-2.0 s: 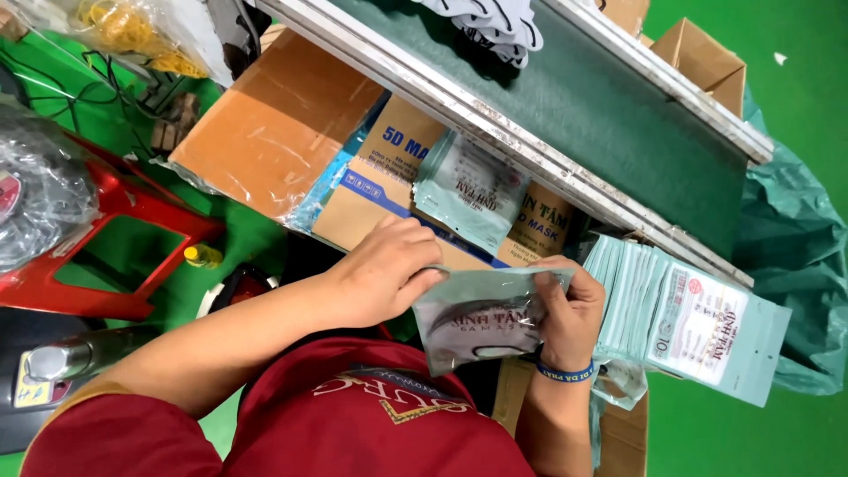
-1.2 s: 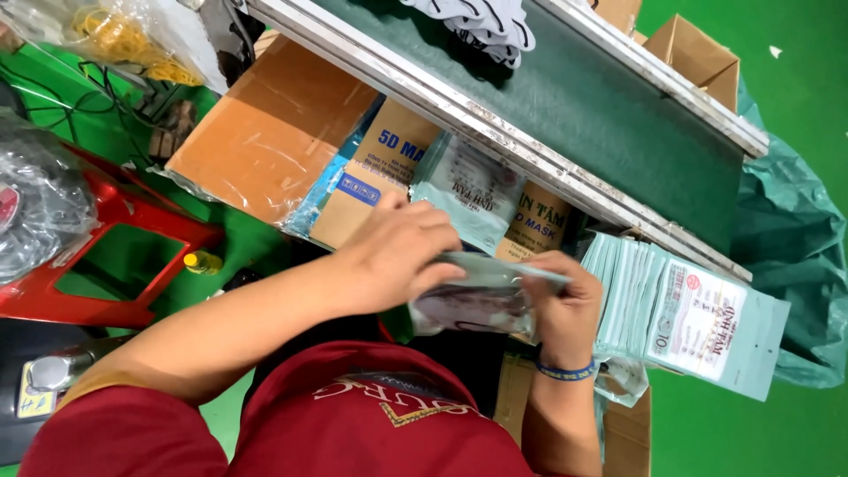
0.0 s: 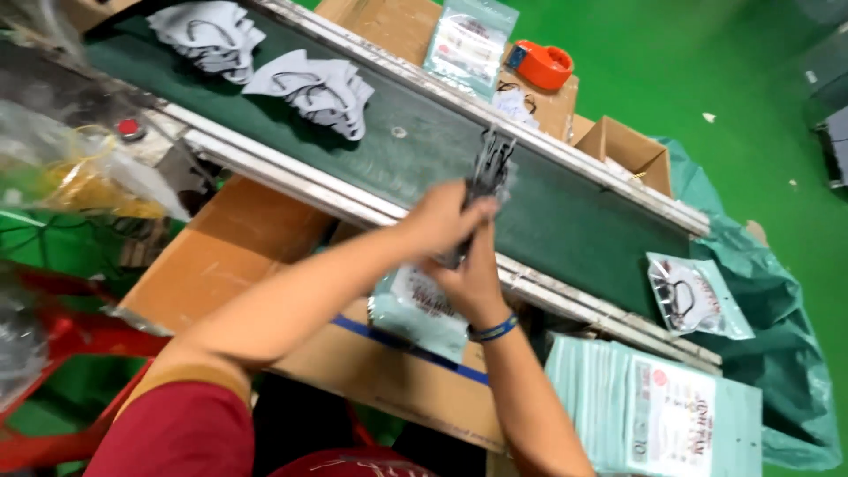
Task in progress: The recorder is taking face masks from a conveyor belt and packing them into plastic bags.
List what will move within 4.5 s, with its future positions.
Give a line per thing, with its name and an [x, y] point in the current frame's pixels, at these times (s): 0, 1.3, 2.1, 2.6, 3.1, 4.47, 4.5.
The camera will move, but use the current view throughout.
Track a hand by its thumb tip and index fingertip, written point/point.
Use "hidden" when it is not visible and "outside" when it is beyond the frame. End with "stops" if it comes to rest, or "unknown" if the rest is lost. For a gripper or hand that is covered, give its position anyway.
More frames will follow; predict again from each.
stack of grey face masks: [485, 186] [336, 319] [369, 443] [341, 409] [330, 386] outside outside
teal and clear plastic mask bag: [421, 305] [421, 305] [401, 303] [385, 319] [394, 352] [392, 466] [394, 466]
left hand: [482, 201]/[475, 188] [316, 347]/[323, 289] [354, 420]/[365, 399] [348, 393]/[371, 367] [349, 369]/[360, 346] [375, 431]/[370, 416] [374, 429]/[369, 416]
right hand: [433, 254]/[483, 202] [340, 357]/[343, 332] [408, 346]/[411, 340] [420, 344]/[403, 333] [378, 379]/[380, 343] [429, 418]/[426, 411] [430, 418]/[428, 411]

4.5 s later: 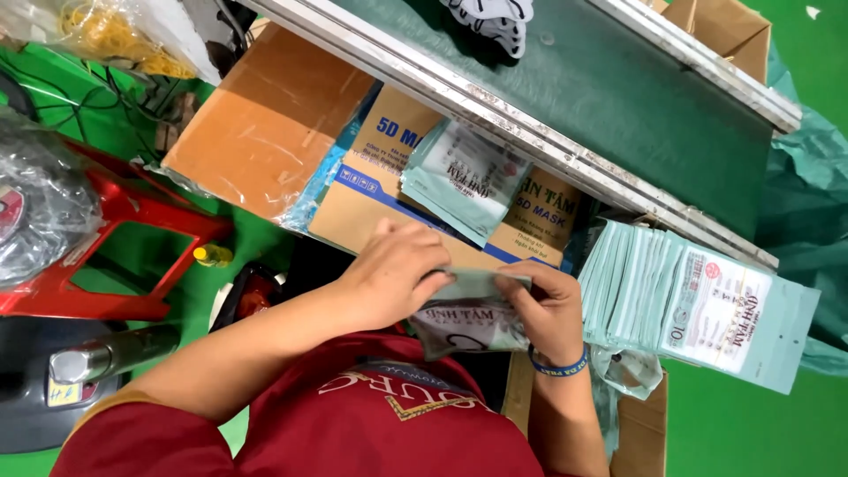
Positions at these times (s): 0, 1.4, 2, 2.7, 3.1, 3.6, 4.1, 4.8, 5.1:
stack of grey face masks: [466, 326] [640, 181] [767, 164] [767, 164] [767, 164] [767, 164] hidden hidden hidden
teal and clear plastic mask bag: [470, 313] [661, 157] [777, 159] [777, 159] [777, 159] [777, 159] hidden hidden hidden
stack of grey face masks: [490, 19] [490, 19] [582, 54] [377, 191] [379, 206] [380, 217] [445, 266] [413, 255] [436, 286]
left hand: [450, 283]/[445, 272] [603, 108]/[606, 75] [583, 74]/[569, 65] [370, 216]/[371, 147] [366, 213]/[367, 171] [366, 216]/[372, 174] [391, 311]/[423, 193] [401, 252]/[420, 218] [431, 284]/[445, 248]
right hand: [497, 282]/[495, 276] [754, 145]/[745, 160] [518, 128]/[570, 75] [379, 208]/[386, 168] [381, 218]/[386, 165] [384, 227]/[390, 174] [412, 241]/[403, 222] [458, 224]/[460, 222] [464, 210]/[463, 193]

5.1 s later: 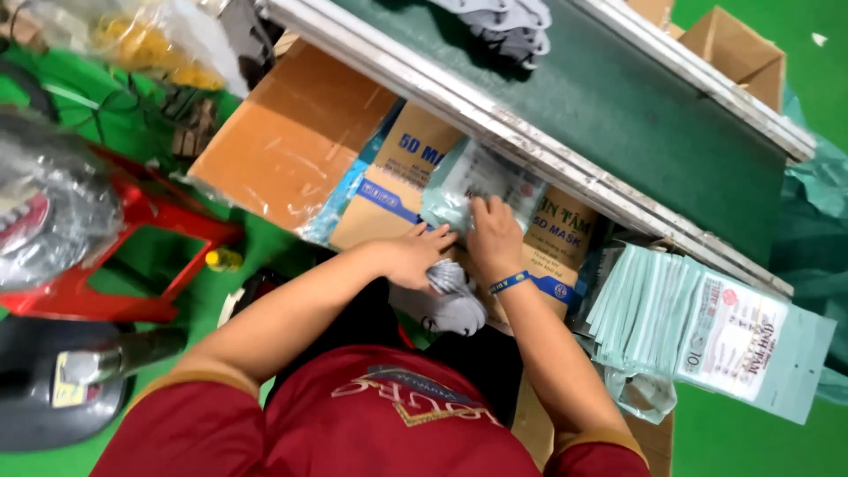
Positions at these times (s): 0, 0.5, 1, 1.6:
stack of grey face masks: [443, 299] [440, 246] [482, 244] [470, 342]
teal and clear plastic mask bag: [484, 189] [482, 233] [493, 248] [470, 330]
left hand: [438, 297]/[453, 261] [415, 236]/[441, 220] [443, 274]/[459, 257] [457, 302]/[457, 275]
right hand: [474, 224]/[474, 207] [496, 225]/[482, 215] [436, 285]/[443, 239] [481, 303]/[482, 295]

